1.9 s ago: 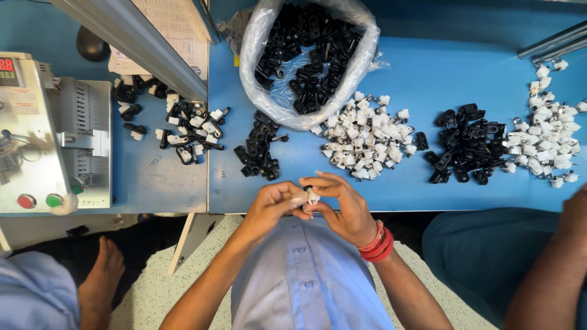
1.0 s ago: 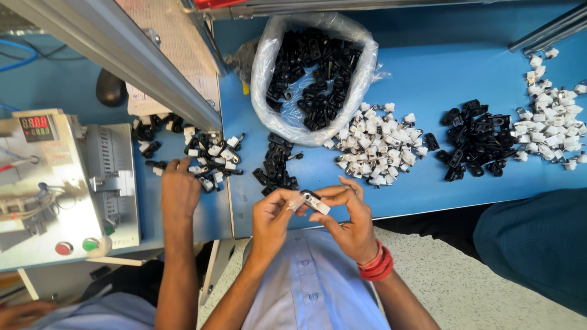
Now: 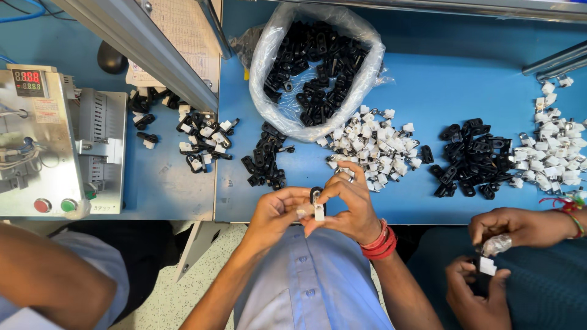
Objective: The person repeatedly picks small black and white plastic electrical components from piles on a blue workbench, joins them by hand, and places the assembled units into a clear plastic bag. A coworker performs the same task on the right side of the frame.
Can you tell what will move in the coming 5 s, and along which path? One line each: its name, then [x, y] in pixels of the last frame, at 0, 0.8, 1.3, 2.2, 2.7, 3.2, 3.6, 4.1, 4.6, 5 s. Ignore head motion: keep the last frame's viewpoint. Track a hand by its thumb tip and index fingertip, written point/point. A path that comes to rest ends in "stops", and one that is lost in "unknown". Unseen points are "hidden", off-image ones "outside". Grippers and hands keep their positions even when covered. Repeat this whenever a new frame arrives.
black and white assembled component: [317, 205] [193, 138] [193, 129] stops
white plastic component: hidden [365, 174] [351, 186] [325, 191] [317, 211] [325, 197] [334, 199] [337, 204] [317, 219] [325, 216]
black plastic housing: hidden hidden hidden [316, 201] [310, 221] [318, 188] [327, 194] [322, 196] [315, 200] [321, 198]
left hand: [308, 208]/[313, 195] [197, 152]/[182, 137] [302, 150]/[302, 140] [304, 197]/[314, 181] [304, 210]/[304, 202] [308, 203]/[310, 179] [308, 200]/[313, 197] [306, 196]/[314, 199] [306, 199]/[312, 196] [316, 212]/[324, 193]
right hand: [305, 233]/[322, 203] [351, 173]/[363, 164] [345, 183]/[357, 186] [326, 195]/[327, 184] [327, 208]/[319, 206] [324, 205]/[331, 189] [326, 206]/[344, 195] [328, 201]/[341, 196] [310, 227]/[318, 207] [310, 228]/[328, 204]

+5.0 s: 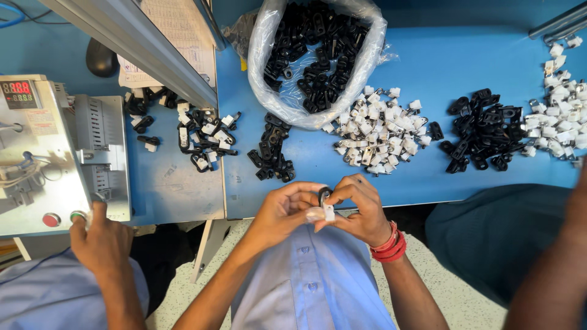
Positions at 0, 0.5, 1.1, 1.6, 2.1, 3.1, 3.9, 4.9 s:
white plastic component: [328, 213] [328, 191] hidden hidden hidden hidden hidden hidden
white plastic component: hidden hidden [349, 170] [330, 174] [329, 179] [324, 182] hidden [319, 193]
black plastic housing: hidden hidden hidden hidden [293, 168] [312, 181] hidden [310, 192]
left hand: [319, 210]/[326, 189] [305, 197]/[309, 173] [222, 163]/[193, 148] [276, 162]/[276, 149] [288, 182]/[285, 161] [311, 197]/[307, 174] [314, 264]/[317, 263] [300, 195]/[300, 180]
right hand: [314, 226]/[331, 201] [324, 198]/[325, 181] [340, 171]/[351, 165] [335, 172]/[335, 168] [326, 185]/[333, 162] [321, 189]/[321, 171] [323, 265]/[313, 258] [316, 204]/[318, 183]

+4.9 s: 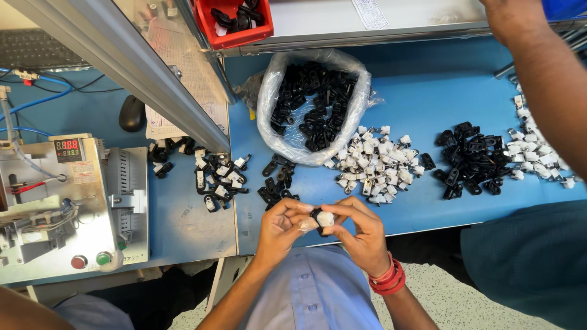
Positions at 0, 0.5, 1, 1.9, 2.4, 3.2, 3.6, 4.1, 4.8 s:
white plastic component: [326, 218] [329, 226] [333, 221] [343, 206] [334, 231] [332, 223] [324, 209] [275, 206] [187, 202]
black plastic housing: [317, 218] [322, 218] [323, 220] [330, 200] [326, 218] [330, 209] [316, 207] [271, 204] [192, 199]
white plastic component: hidden hidden hidden hidden hidden hidden hidden [356, 196] [326, 206]
left hand: [308, 221]/[308, 208] [316, 229]/[316, 222] [317, 226]/[320, 224] [311, 217]/[319, 212] [313, 221]/[318, 226] [321, 228]/[327, 213] [304, 220]/[308, 206] [202, 189]/[183, 172] [309, 213]/[310, 200]
right hand: [324, 228]/[324, 208] [323, 241]/[335, 219] [321, 236]/[338, 213] [329, 217]/[343, 209] [325, 254]/[334, 229] [320, 245]/[338, 222] [322, 225]/[322, 199] [351, 200]/[358, 193] [327, 211]/[329, 198]

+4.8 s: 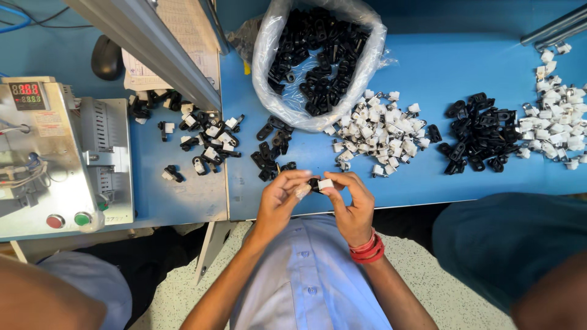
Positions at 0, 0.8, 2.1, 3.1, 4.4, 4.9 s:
white plastic component: [326, 184] [328, 221] [338, 198] [317, 206] [329, 210] [222, 157]
black plastic housing: [314, 184] [314, 226] [327, 197] [312, 191] [325, 196] [215, 161]
left hand: [306, 190]/[308, 176] [307, 205]/[320, 216] [307, 204]/[315, 197] [302, 177]/[312, 183] [313, 208]/[319, 189] [226, 166]/[219, 153]
right hand: [326, 189]/[330, 176] [334, 219]/[328, 213] [329, 204]/[348, 193] [313, 212]/[317, 197] [314, 220]/[333, 198] [326, 205]/[330, 183]

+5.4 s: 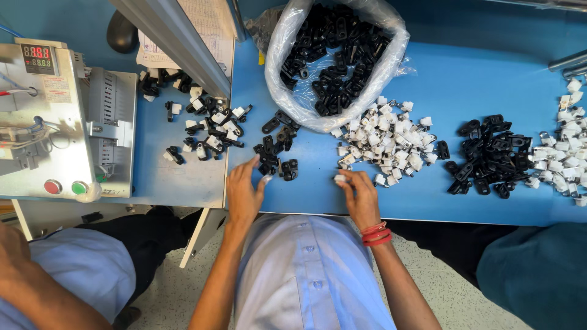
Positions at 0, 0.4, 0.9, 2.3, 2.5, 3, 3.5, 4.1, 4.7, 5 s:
white plastic component: [340, 179] [318, 191] [317, 205] [328, 199] [336, 197] [334, 200] [341, 195] [334, 208] [351, 202] [360, 200]
black plastic housing: hidden [285, 175] [301, 212] [328, 190] [332, 190] [329, 194] [331, 189] [325, 197] [341, 188] [349, 183]
left hand: [264, 181]/[255, 156] [286, 189]/[285, 176] [292, 192]/[304, 203] [319, 203]/[322, 196] [322, 195]/[321, 202] [321, 197]/[321, 199] [320, 204]/[320, 198] [315, 195]/[317, 195] [345, 178]/[348, 164] [323, 200]/[332, 179]
right hand: [341, 183]/[342, 171] [322, 195]/[320, 183] [322, 205]/[315, 197] [326, 207]/[335, 194] [329, 203]/[344, 194] [330, 204]/[346, 190] [330, 198]/[347, 186] [319, 223]/[336, 203] [335, 226]/[341, 226] [340, 219]/[364, 198]

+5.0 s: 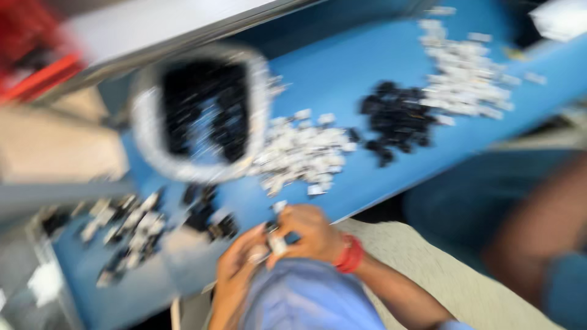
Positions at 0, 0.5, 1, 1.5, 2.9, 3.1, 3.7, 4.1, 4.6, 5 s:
white plastic component: [277, 244] [256, 240] hidden hidden hidden hidden hidden hidden hidden hidden
black plastic housing: [271, 228] [246, 243] hidden hidden hidden hidden hidden hidden hidden hidden
white plastic component: [279, 207] [279, 207] [283, 220] [277, 232] [271, 256] [271, 255] [274, 254] [271, 276] [276, 272] [275, 269]
black plastic housing: hidden hidden hidden [251, 246] [263, 250] [263, 250] [260, 254] [259, 264] [267, 267] [264, 257]
left hand: [260, 254]/[260, 231] [243, 252]/[242, 235] [135, 268]/[116, 256] [252, 256]/[246, 248] [263, 260]/[267, 254] [259, 265]/[261, 257] [246, 268]/[258, 258] [256, 264]/[262, 263] [260, 260]/[263, 258] [263, 264]/[261, 256]
right hand: [276, 266]/[285, 237] [253, 252]/[244, 229] [281, 225]/[279, 214] [278, 237]/[272, 227] [265, 269]/[268, 251] [264, 270]/[269, 251] [263, 260]/[275, 247] [269, 293]/[261, 268] [276, 289]/[270, 266] [275, 288]/[271, 264]

